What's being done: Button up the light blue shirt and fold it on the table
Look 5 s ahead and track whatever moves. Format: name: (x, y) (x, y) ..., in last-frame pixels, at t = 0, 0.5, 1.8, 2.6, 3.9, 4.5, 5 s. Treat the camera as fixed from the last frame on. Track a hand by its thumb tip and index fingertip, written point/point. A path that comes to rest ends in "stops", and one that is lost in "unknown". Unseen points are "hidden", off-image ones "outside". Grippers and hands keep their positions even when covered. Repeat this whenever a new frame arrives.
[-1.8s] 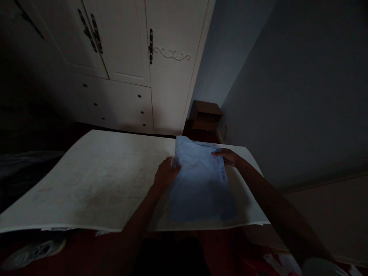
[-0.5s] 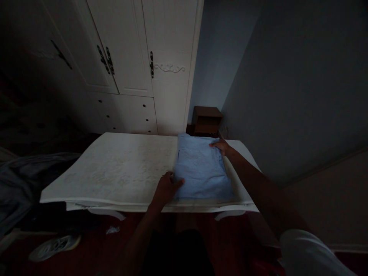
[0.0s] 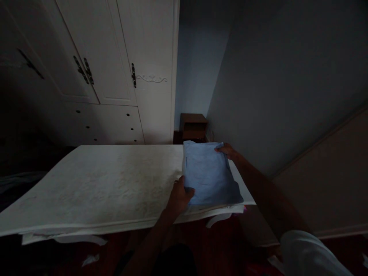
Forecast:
light blue shirt: (208, 173) (217, 171) stops
left hand: (192, 190)/(186, 177) (209, 182)/(202, 171) (223, 196)/(219, 178) (223, 196)/(218, 177) (164, 185)/(166, 179) (126, 195)/(114, 203) (110, 187)/(101, 201)
right hand: (214, 150)/(216, 148) (218, 143)/(220, 140) (189, 151)/(192, 143) (226, 180)/(222, 169) (226, 219)/(220, 204) (169, 188)/(173, 206) (167, 193)/(168, 206)

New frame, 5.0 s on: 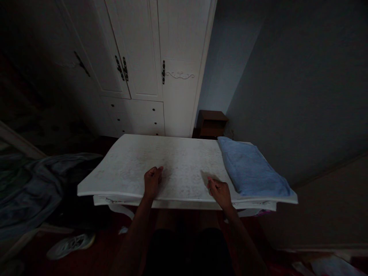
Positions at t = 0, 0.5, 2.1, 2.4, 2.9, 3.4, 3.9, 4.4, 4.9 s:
light blue shirt: (250, 167) (250, 167) (250, 167) (250, 167) (250, 167) (245, 165) (239, 165) (220, 163) (205, 176)
left hand: (162, 167)/(155, 178) (164, 167)/(158, 175) (161, 168)/(166, 171) (161, 167)/(165, 170) (163, 167)/(165, 168) (163, 166)/(166, 168) (164, 167)/(166, 168) (181, 174)/(183, 176) (214, 151)/(206, 158)
right hand: (208, 178)/(208, 190) (209, 179)/(208, 190) (209, 181)/(208, 190) (208, 180)/(207, 190) (225, 176)/(216, 185) (264, 159)/(268, 158) (256, 167)/(253, 161) (233, 164)/(229, 158) (208, 169)/(207, 156)

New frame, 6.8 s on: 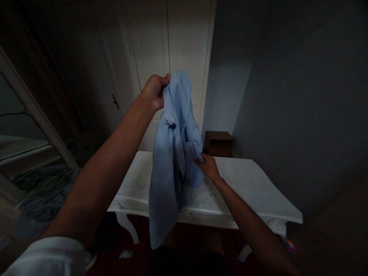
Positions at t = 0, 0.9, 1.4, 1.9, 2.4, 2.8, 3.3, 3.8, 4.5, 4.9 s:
light blue shirt: (174, 153) (182, 185) (179, 189) (177, 185) (174, 182) (174, 180) (170, 183) (170, 181) (169, 184) (171, 184)
left hand: (167, 77)/(167, 81) (147, 136)/(143, 133) (170, 187)/(171, 174) unknown
right hand: (195, 157)/(195, 159) (185, 129)/(186, 129) (180, 189)/(175, 184) (209, 174)/(207, 173) (185, 203)/(188, 200) (176, 213)/(182, 200) (181, 198)/(178, 196) (170, 210)/(174, 205) (177, 197)/(178, 201) (180, 197)/(178, 198)

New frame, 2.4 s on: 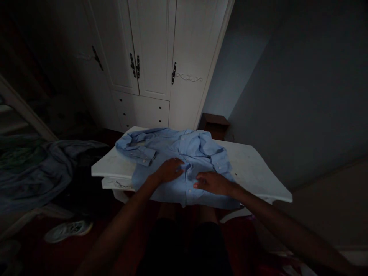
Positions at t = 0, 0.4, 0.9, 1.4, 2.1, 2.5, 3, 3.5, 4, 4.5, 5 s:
left hand: (181, 169)/(183, 163) (178, 176)/(178, 168) (173, 171)/(174, 167) (175, 172)/(175, 170) (180, 177)/(181, 173) (189, 181)/(186, 176) (185, 180)/(186, 177) (186, 179)/(185, 177) (189, 178)/(186, 178) (187, 178)/(184, 178) (185, 177)/(182, 171)
right hand: (195, 185)/(195, 181) (183, 193)/(188, 181) (189, 179)/(184, 177) (176, 190)/(179, 186) (186, 179)/(186, 182) (188, 179)/(185, 179) (188, 181)/(181, 179) (187, 178)/(184, 177) (188, 179)/(186, 179) (190, 174)/(190, 176) (198, 167)/(197, 169)

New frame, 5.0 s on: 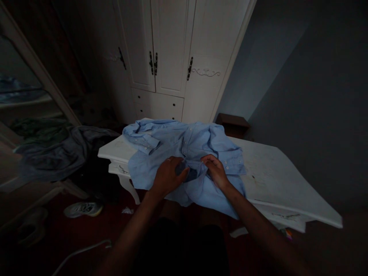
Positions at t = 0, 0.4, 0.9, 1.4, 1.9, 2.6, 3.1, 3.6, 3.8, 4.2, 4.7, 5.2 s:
right hand: (204, 160)/(203, 162) (201, 163)/(202, 164) (192, 163)/(186, 161) (183, 169)/(181, 159) (189, 165)/(186, 164) (189, 164)/(188, 163) (190, 163)/(188, 164) (190, 165)/(189, 165) (190, 164)/(188, 165) (190, 165)/(187, 165) (190, 164)/(189, 161) (190, 164)/(191, 166)

